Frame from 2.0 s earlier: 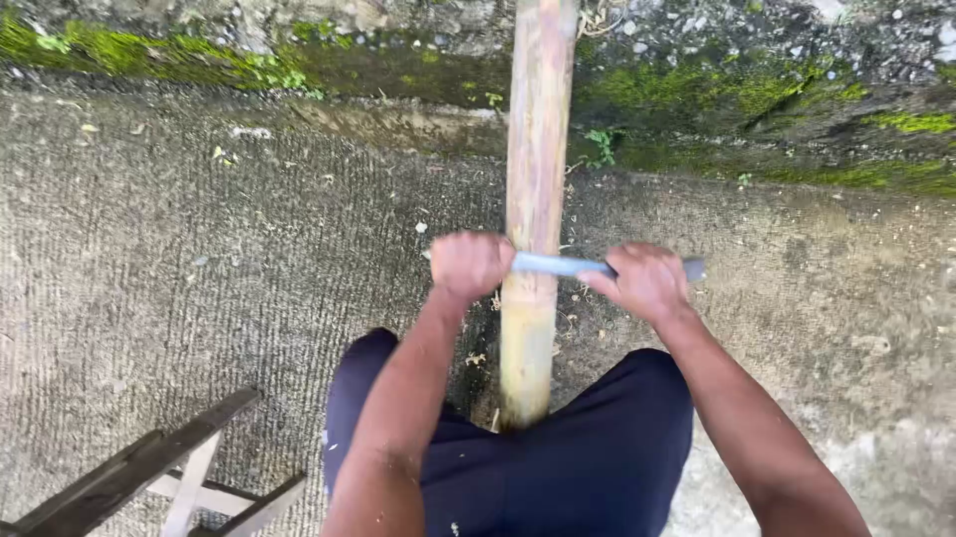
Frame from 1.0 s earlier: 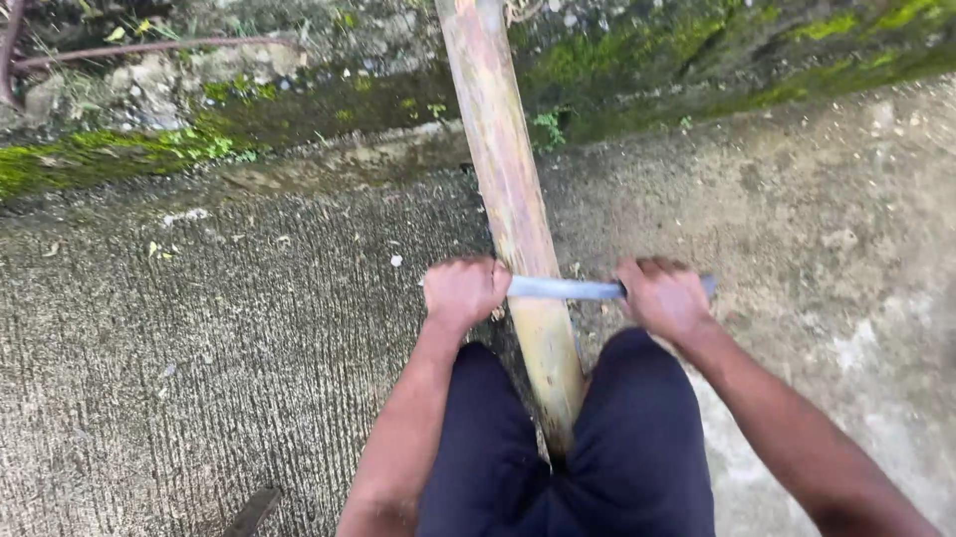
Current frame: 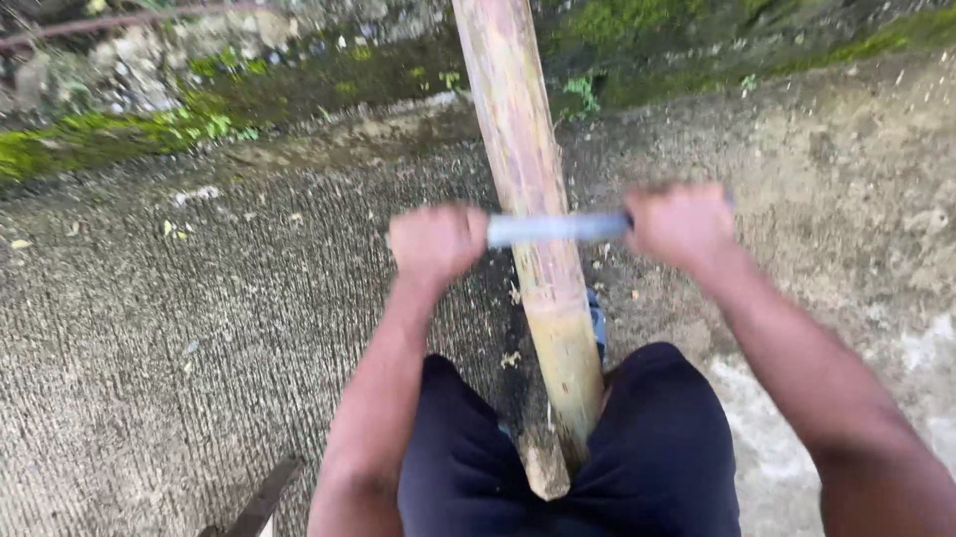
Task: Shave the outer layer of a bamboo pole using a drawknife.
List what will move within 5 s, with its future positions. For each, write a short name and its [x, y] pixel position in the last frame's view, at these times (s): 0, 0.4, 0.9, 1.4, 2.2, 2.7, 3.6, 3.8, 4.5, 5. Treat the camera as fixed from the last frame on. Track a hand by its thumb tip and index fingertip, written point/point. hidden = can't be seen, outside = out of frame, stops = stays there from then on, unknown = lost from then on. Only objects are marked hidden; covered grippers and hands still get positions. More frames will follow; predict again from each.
long steel blade used as a drawknife: [559, 227] [542, 184] [554, 201] [579, 271] [555, 215] [526, 70] [578, 279] [590, 322] [533, 75] [538, 115]
left hand: [469, 207]/[458, 234] [451, 170]/[440, 191] [474, 183]/[461, 207] [490, 250]/[480, 277] [470, 199]/[462, 215] [481, 88]/[433, 96] [546, 298]/[497, 301] [557, 341]/[513, 338] [496, 82]/[444, 81] [506, 125]/[456, 134]
right hand: [629, 215]/[649, 217] [616, 177]/[624, 171] [627, 192]/[636, 195] [636, 262]/[658, 265] [587, 228]/[601, 206] [537, 76]/[583, 67] [594, 283]/[638, 279] [609, 331]/[643, 318] [553, 82]/[599, 85] [556, 118]/[611, 124]

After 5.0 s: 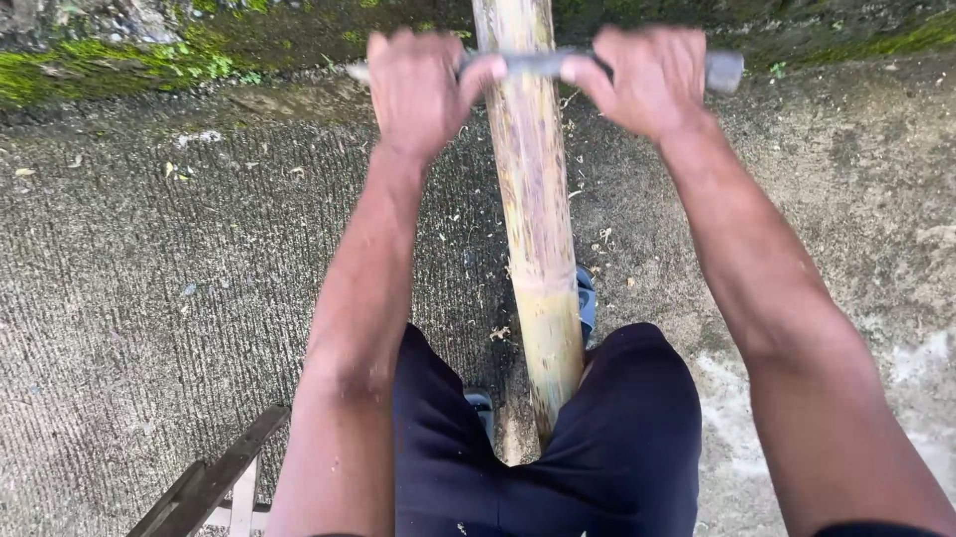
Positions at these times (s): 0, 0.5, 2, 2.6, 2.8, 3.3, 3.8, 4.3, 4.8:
long steel blade used as a drawknife: [544, 66] [563, 160] [571, 252] [572, 236] [548, 110] [549, 63] [543, 68] [547, 81] [551, 112]
left hand: [508, 73]/[455, 80] [521, 167]/[483, 169] [536, 261]/[495, 261] [533, 244]/[496, 248] [522, 117]/[470, 119] [524, 62]/[468, 72] [516, 59]/[459, 73] [515, 76]/[464, 91] [527, 113]/[474, 128]
right hand: [562, 71]/[621, 84] [577, 169]/[623, 174] [589, 255]/[631, 261] [589, 243]/[639, 253] [568, 116]/[613, 126] [573, 73]/[624, 89] [571, 79]/[624, 93] [567, 92]/[623, 106] [578, 113]/[622, 128]

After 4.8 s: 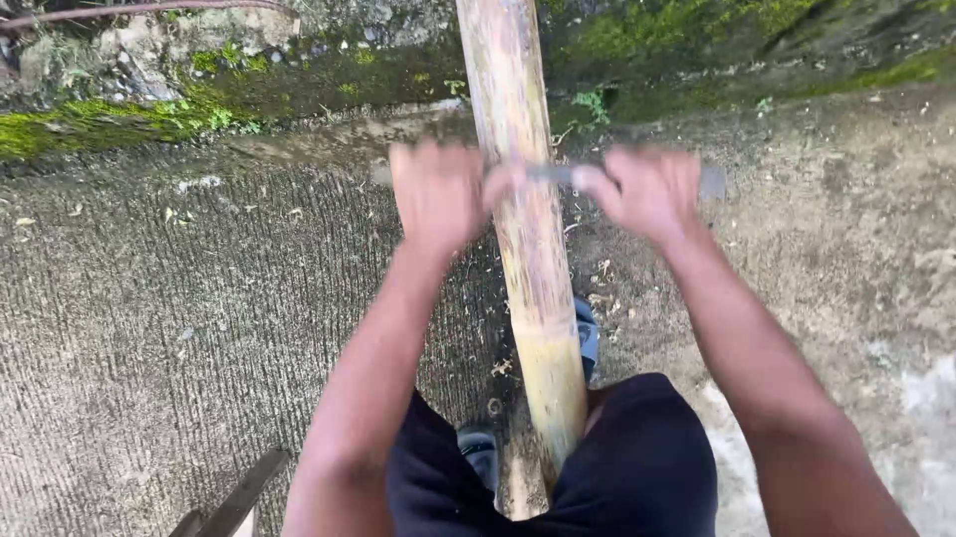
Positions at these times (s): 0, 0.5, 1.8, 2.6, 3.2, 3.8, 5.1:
long steel blade used as a drawknife: [548, 175] [541, 154] [546, 160] [567, 274] [573, 269] [569, 262] [550, 197]
left hand: [524, 178]/[473, 191] [516, 154]/[477, 151] [516, 161]/[463, 166] [532, 278]/[481, 297] [543, 279]/[496, 285] [539, 269]/[491, 272] [510, 207]/[466, 209]
right hand: [575, 175]/[618, 186] [576, 161]/[619, 173] [564, 162]/[617, 168] [591, 279]/[636, 291] [593, 276]/[639, 282] [587, 266]/[633, 266] [563, 200]/[619, 202]

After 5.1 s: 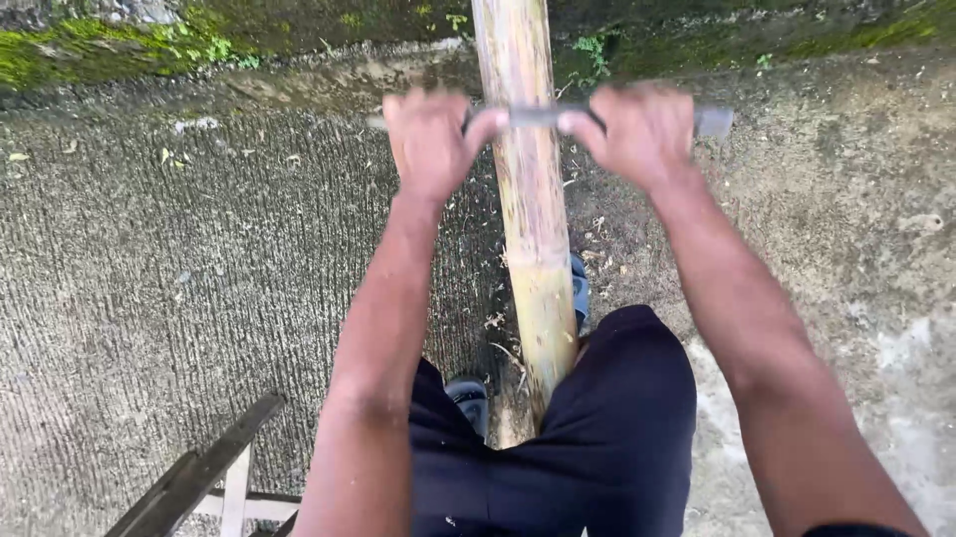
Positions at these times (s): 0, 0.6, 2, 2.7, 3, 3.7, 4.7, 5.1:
long steel blade used as a drawknife: [547, 116] [550, 178] [568, 264] [541, 212] [510, 27] [518, 99] [534, 53] [533, 182]
left hand: [508, 119]/[465, 128] [526, 176]/[480, 179] [534, 265]/[498, 260] [478, 184]/[456, 194] outside/[400, 10] [420, 50]/[413, 53] outside/[434, 11] [461, 142]/[449, 153]
right hand: [559, 122]/[613, 129] [571, 182]/[611, 186] [583, 270]/[622, 271] [625, 216]/[627, 214] [606, 50]/[619, 63] [612, 102]/[617, 116] [626, 77]/[633, 92] [619, 188]/[626, 209]

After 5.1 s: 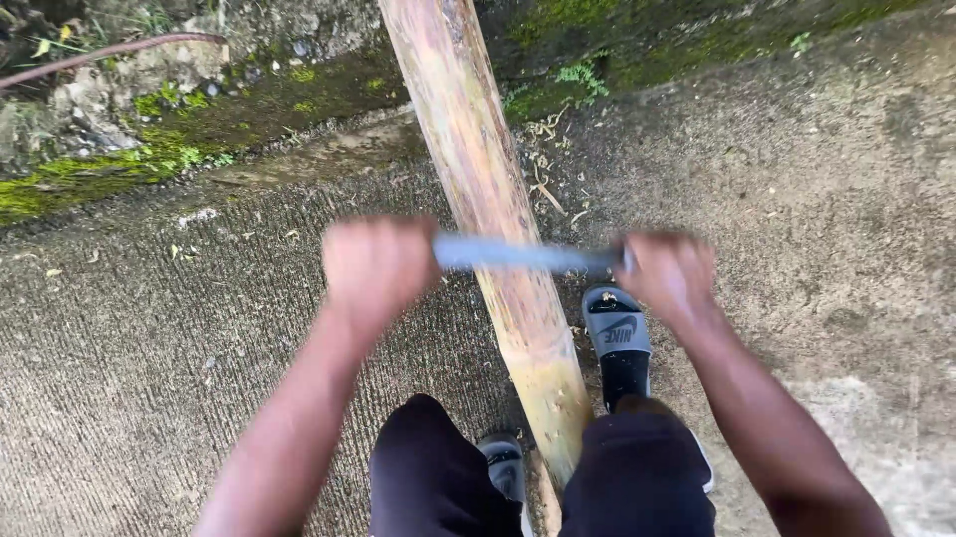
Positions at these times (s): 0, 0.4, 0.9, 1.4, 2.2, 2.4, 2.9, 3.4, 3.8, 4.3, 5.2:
long steel blade used as a drawknife: [520, 257] [530, 269] [495, 166] [492, 220] [455, 77] [513, 256] [443, 47] [491, 166] [504, 193] [501, 202] [509, 223]
left hand: [424, 236]/[413, 250] [434, 245]/[423, 263] [400, 137]/[375, 147] [383, 191]/[378, 198] [326, 49]/[319, 55] [409, 237]/[401, 257] [330, 22]/[320, 14] [410, 131]/[372, 155] [398, 178]/[391, 185] [398, 189]/[387, 203] [395, 206]/[392, 215]
right hand: [627, 239]/[639, 262] [619, 253]/[641, 276] [598, 191]/[609, 192] [596, 210]/[609, 227] [574, 98]/[587, 99] [620, 240]/[618, 247] [575, 71]/[589, 84] [608, 168]/[616, 176] [611, 182]/[630, 195] [618, 170]/[631, 189] [621, 192]/[634, 206]

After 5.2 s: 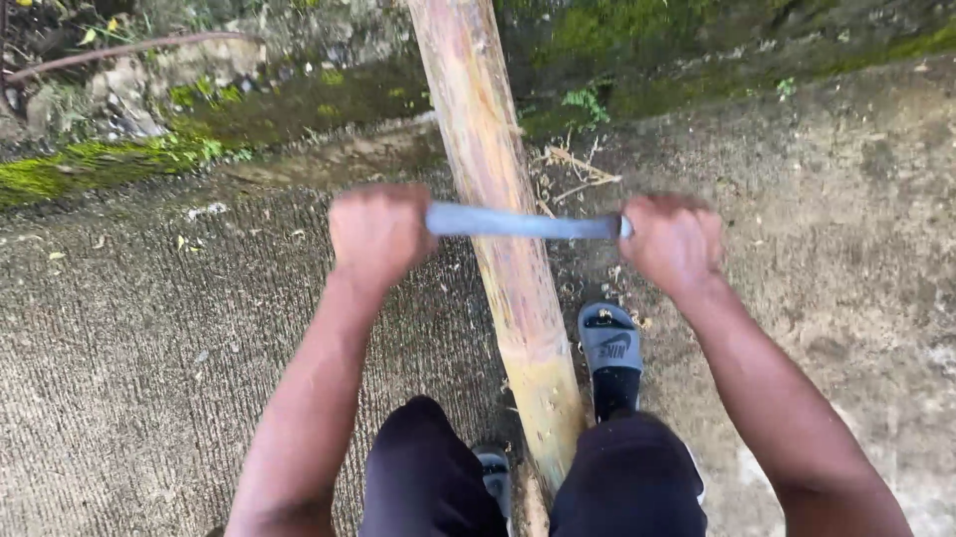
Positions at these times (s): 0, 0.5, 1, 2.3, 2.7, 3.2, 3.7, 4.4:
long steel blade used as a drawknife: [521, 225] [488, 132] [447, 18] [514, 147] [514, 161] [516, 171] [521, 172] [555, 349]

